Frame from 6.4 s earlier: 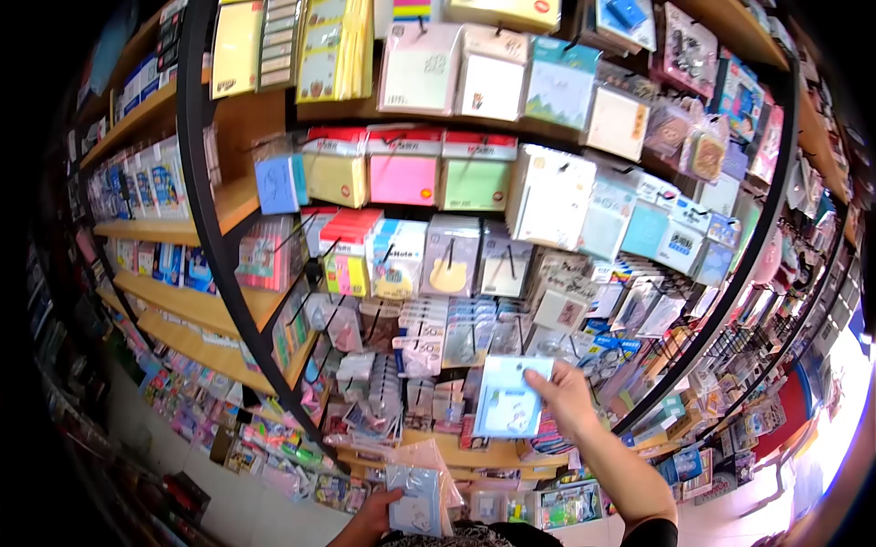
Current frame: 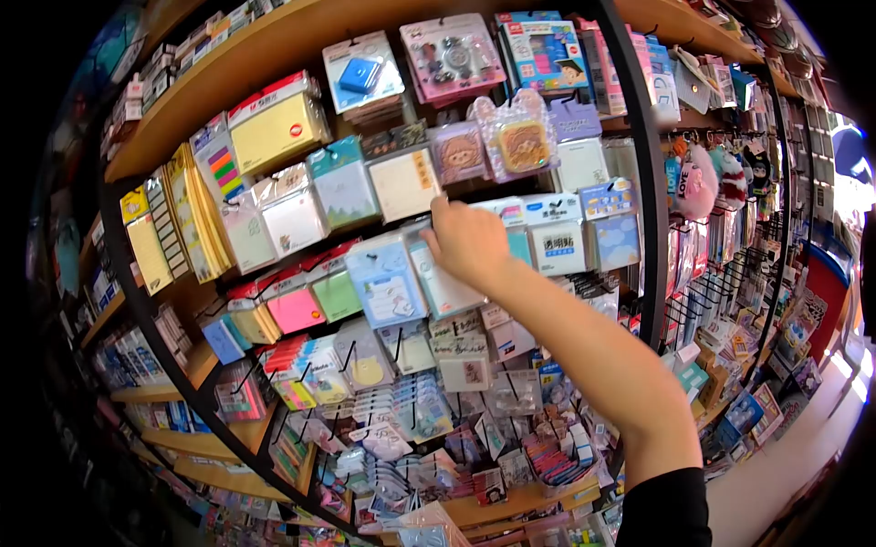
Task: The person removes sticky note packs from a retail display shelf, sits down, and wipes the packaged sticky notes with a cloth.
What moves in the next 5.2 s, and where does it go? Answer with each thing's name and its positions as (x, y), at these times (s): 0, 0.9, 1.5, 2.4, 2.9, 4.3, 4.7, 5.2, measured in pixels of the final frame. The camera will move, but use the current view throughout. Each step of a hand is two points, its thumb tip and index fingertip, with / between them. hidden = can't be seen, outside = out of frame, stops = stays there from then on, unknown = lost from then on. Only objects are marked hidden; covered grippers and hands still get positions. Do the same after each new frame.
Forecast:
stack of pastel sticky note packs: (430, 528) outside outside (418, 534) (429, 525) (426, 526) (414, 540) (410, 545)
left hand: outside/(425, 545) outside outside (406, 545)/(420, 541) (414, 536)/(425, 531) (417, 537)/(427, 530) outside/(418, 545) outside
right hand: (432, 226)/(448, 225) (432, 233)/(435, 231) (437, 230)/(441, 229) (523, 219)/(522, 189) (510, 212)/(504, 204) (480, 296)/(476, 262) (441, 439)/(442, 420) (433, 523)/(433, 527)

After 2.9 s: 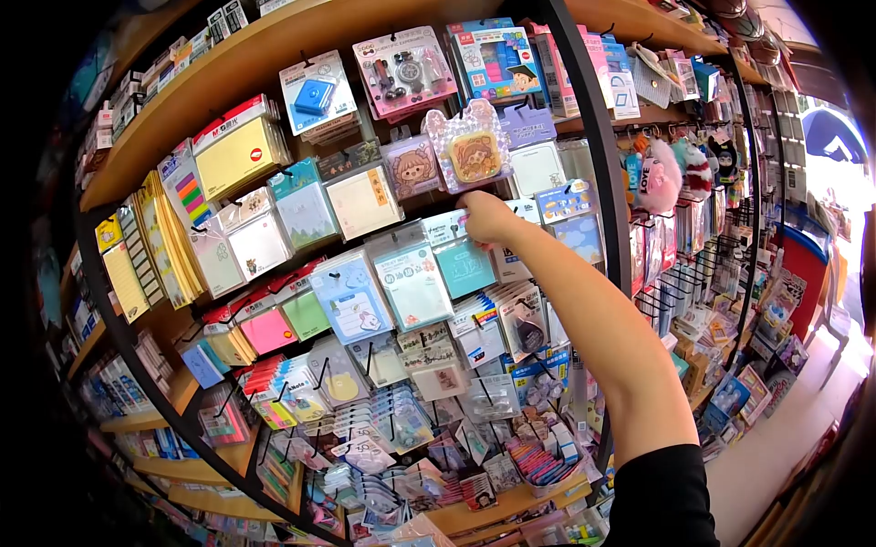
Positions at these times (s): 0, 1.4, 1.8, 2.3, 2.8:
stack of pastel sticky note packs: (418, 533) (414, 535) outside outside hidden
left hand: (404, 545)/(414, 539) (406, 545)/(416, 539) outside outside unknown
right hand: (467, 222)/(461, 214) (440, 307)/(434, 274) (416, 448)/(416, 431) (420, 532)/(422, 535) (404, 535)/(406, 533)

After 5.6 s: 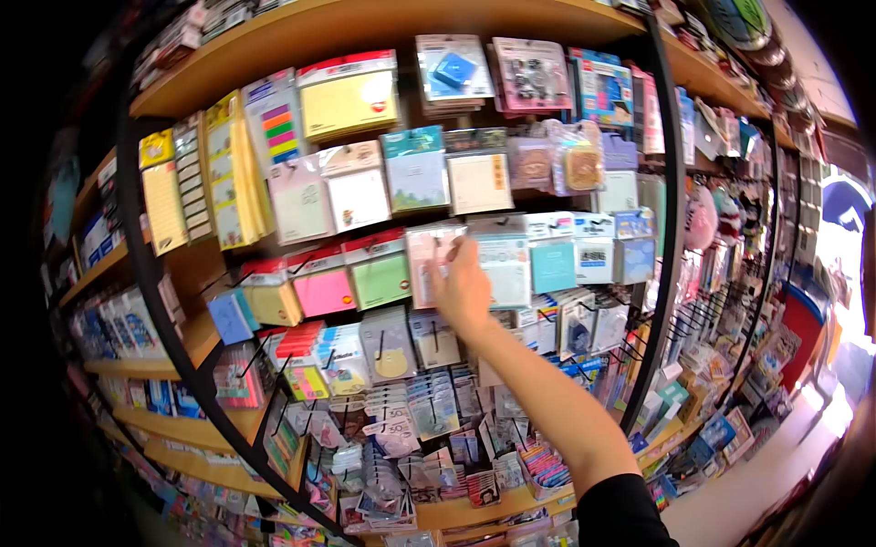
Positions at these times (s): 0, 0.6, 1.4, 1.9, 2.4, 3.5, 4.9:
stack of pastel sticky note packs: hidden outside outside outside outside (409, 545) (430, 542)

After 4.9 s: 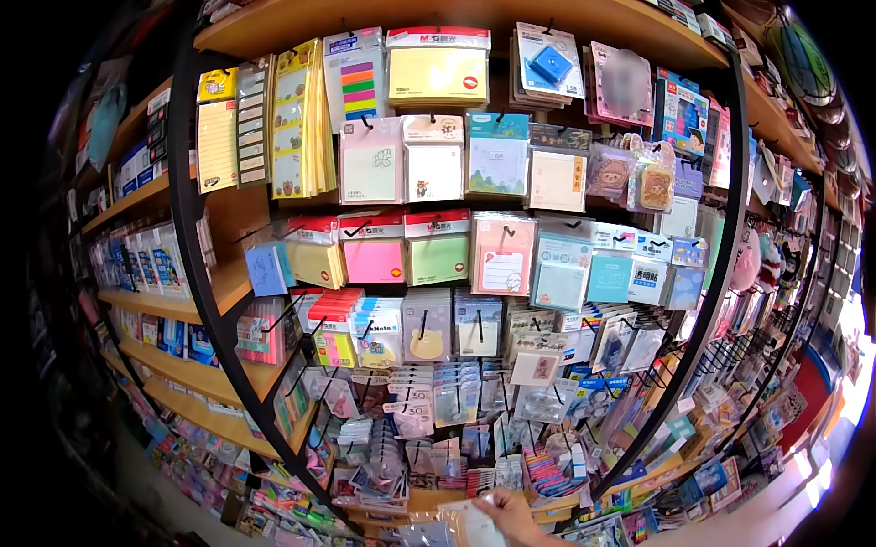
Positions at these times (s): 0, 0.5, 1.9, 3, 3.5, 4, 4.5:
white lined sticky note pack: (474, 525) (507, 293) (505, 261) hidden hidden hidden hidden
orange sticky note pack: hidden hidden (431, 485) (511, 268) (502, 258) (502, 258) hidden
blue cartoon sticky note pack: hidden hidden hidden hidden (406, 522) (435, 464) (515, 263)
left hand: (403, 538)/(417, 529) (397, 540)/(412, 530) (403, 527)/(426, 514) unknown
right hand: (474, 503)/(476, 504) (530, 251)/(527, 257) (440, 470)/(436, 474) (535, 237)/(529, 253) (516, 306)/(531, 290) (453, 452)/(465, 449) (537, 236)/(541, 239)

